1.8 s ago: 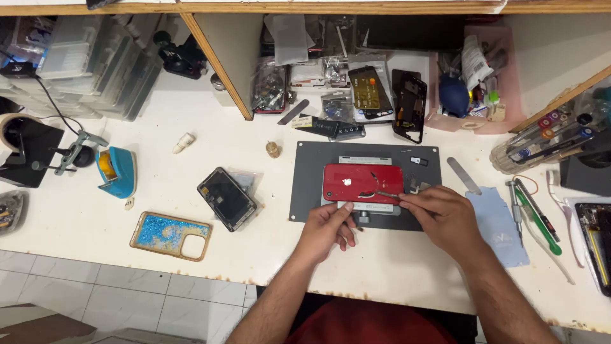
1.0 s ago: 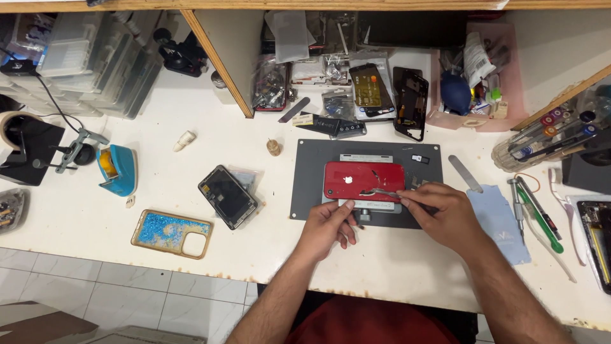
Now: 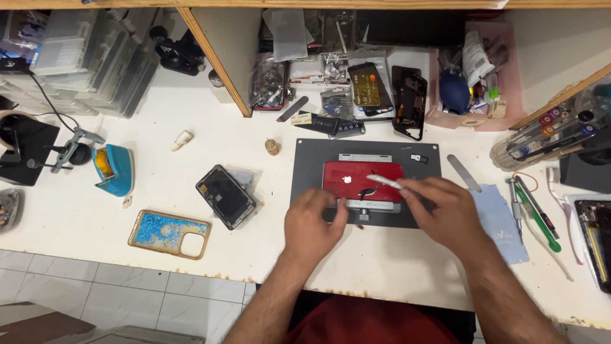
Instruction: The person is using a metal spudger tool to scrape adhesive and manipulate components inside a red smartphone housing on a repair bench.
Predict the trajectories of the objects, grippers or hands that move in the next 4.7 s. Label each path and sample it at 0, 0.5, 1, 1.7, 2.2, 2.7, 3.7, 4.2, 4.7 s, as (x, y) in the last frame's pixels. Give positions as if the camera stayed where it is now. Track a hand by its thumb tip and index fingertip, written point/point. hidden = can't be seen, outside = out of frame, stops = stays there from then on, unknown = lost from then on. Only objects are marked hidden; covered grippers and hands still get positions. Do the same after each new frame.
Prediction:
metal spudger blade tool: (394, 184) (421, 183) (453, 181) (444, 198) (443, 196) (396, 196) (401, 191) stops
left hand: (342, 201)/(335, 205) (357, 201)/(357, 198) (368, 185)/(368, 184) (404, 199)/(402, 191) (340, 194)/(328, 166) (356, 215)/(336, 162) stops
right hand: (404, 191)/(397, 181) (423, 189)/(421, 180) (443, 181)/(444, 174) (431, 198)/(433, 189) (434, 201)/(440, 195) (404, 201)/(402, 191) (413, 194)/(408, 187) stops

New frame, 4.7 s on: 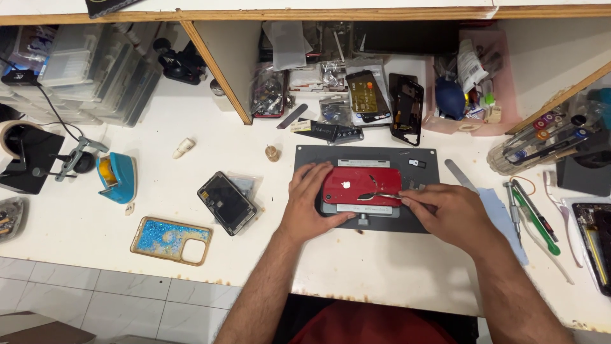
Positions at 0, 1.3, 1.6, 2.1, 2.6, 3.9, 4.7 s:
metal spudger blade tool: (399, 198) (391, 202) (389, 201) (389, 205) stops
right hand: (409, 202)/(404, 194) (393, 206)/(387, 198) (395, 205)/(390, 197) (395, 207)/(390, 198) (389, 209)/(386, 198) (386, 211)/(383, 202) (386, 212)/(383, 204)

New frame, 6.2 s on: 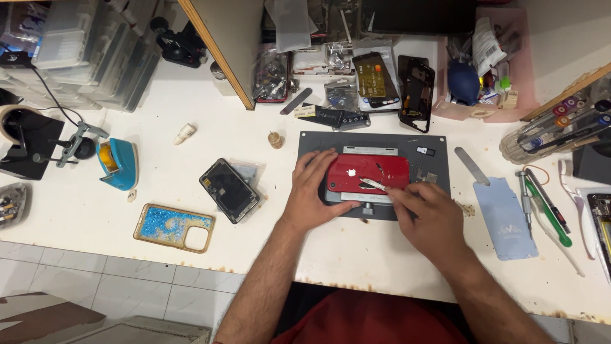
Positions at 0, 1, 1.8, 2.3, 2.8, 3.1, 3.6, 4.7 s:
metal spudger blade tool: (386, 189) (409, 183) (479, 170) (481, 175) (416, 184) (388, 193) (384, 191) (382, 193)
left hand: (359, 204)/(338, 152) (350, 184)/(352, 176) (408, 209)/(416, 205) (430, 208)/(429, 214) (333, 191)/(330, 197) (353, 204)/(357, 212) (351, 196)/(357, 209) (351, 196)/(358, 210)
right hand: (395, 196)/(390, 189) (412, 189)/(411, 177) (480, 173)/(481, 166) (480, 179)/(482, 173) (421, 188)/(415, 177) (399, 199)/(393, 188) (393, 198)/(388, 188) (387, 199)/(385, 188)

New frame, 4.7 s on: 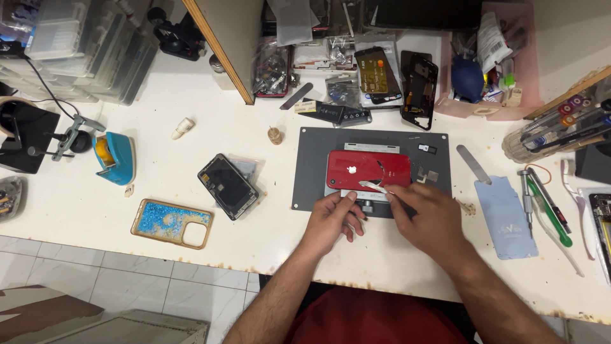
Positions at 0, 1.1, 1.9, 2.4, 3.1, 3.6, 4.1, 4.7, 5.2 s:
metal spudger blade tool: (385, 190) (384, 192) (384, 192) (411, 141) (403, 158) (391, 197) (384, 204) (419, 184) (402, 167)
red smartphone housing: (368, 171) (369, 171) (369, 171) (369, 171) (360, 160) (372, 177) (376, 176) stops
gray phone clamp fixture: (368, 196) (368, 196) (368, 195) (369, 196) (338, 175) (375, 204) (373, 202) (376, 199) (376, 204)
left hand: (353, 193)/(360, 207) (354, 193)/(360, 205) (354, 193)/(359, 207) (355, 190)/(360, 203) (336, 148)/(336, 159) (374, 147)/(377, 155) (388, 140)/(375, 155) (344, 157)/(334, 173) (371, 193)/(376, 210)
right hand: (390, 196)/(388, 186) (391, 198)/(387, 190) (391, 199)/(387, 193) (401, 150)/(412, 148) (388, 176)/(388, 175) (368, 212)/(369, 216) (369, 216)/(369, 216) (419, 188)/(411, 181) (409, 174)/(409, 163)

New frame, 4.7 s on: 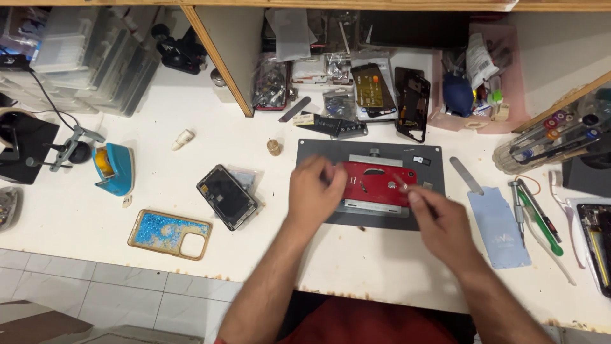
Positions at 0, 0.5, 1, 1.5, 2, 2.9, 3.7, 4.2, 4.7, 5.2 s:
metal spudger blade tool: (412, 194) (396, 177) (395, 180) (390, 180) (390, 178) stops
left hand: (340, 167)/(330, 182) (367, 202)/(372, 219) (367, 198)/(373, 213) (367, 198)/(370, 210) (368, 199)/(371, 208) (368, 198)/(375, 208) (368, 198)/(375, 210) (368, 199)/(371, 208) (370, 199)/(376, 210) (370, 199)/(377, 210)
right hand: (413, 197)/(406, 190) (403, 184)/(403, 174) (404, 187)/(398, 178) (400, 187)/(394, 176) (397, 181)/(389, 174) (392, 177)/(385, 170) (398, 180)/(391, 174) (399, 178)/(395, 174) (397, 180)/(389, 176) (399, 180)/(389, 175)

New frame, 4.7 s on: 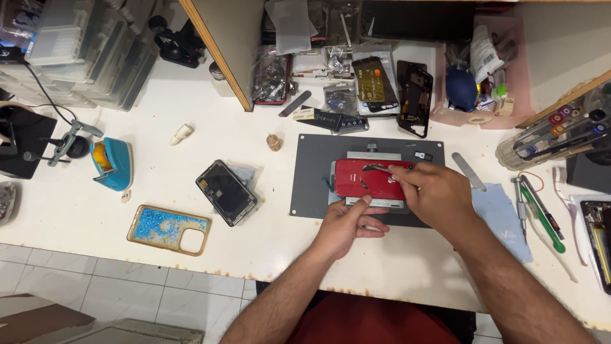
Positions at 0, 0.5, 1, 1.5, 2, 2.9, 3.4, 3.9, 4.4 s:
metal spudger blade tool: (391, 171) (391, 172) (390, 172) (390, 172) (390, 166) (436, 153) (450, 212) (458, 194) (475, 177)
left hand: (373, 195)/(378, 206) (373, 195)/(380, 206) (372, 195)/(378, 204) (372, 195)/(378, 204) (371, 195)/(376, 205) (368, 196)/(374, 209) (346, 246)/(361, 236) (387, 324)/outside (374, 286)/(363, 292)
right hand: (401, 176)/(393, 172) (403, 176)/(393, 171) (399, 176)/(394, 167) (402, 177)/(395, 170) (389, 171)/(387, 159) (419, 162)/(421, 151) (439, 221)/(439, 219) (446, 205)/(450, 205) (479, 194)/(474, 185)

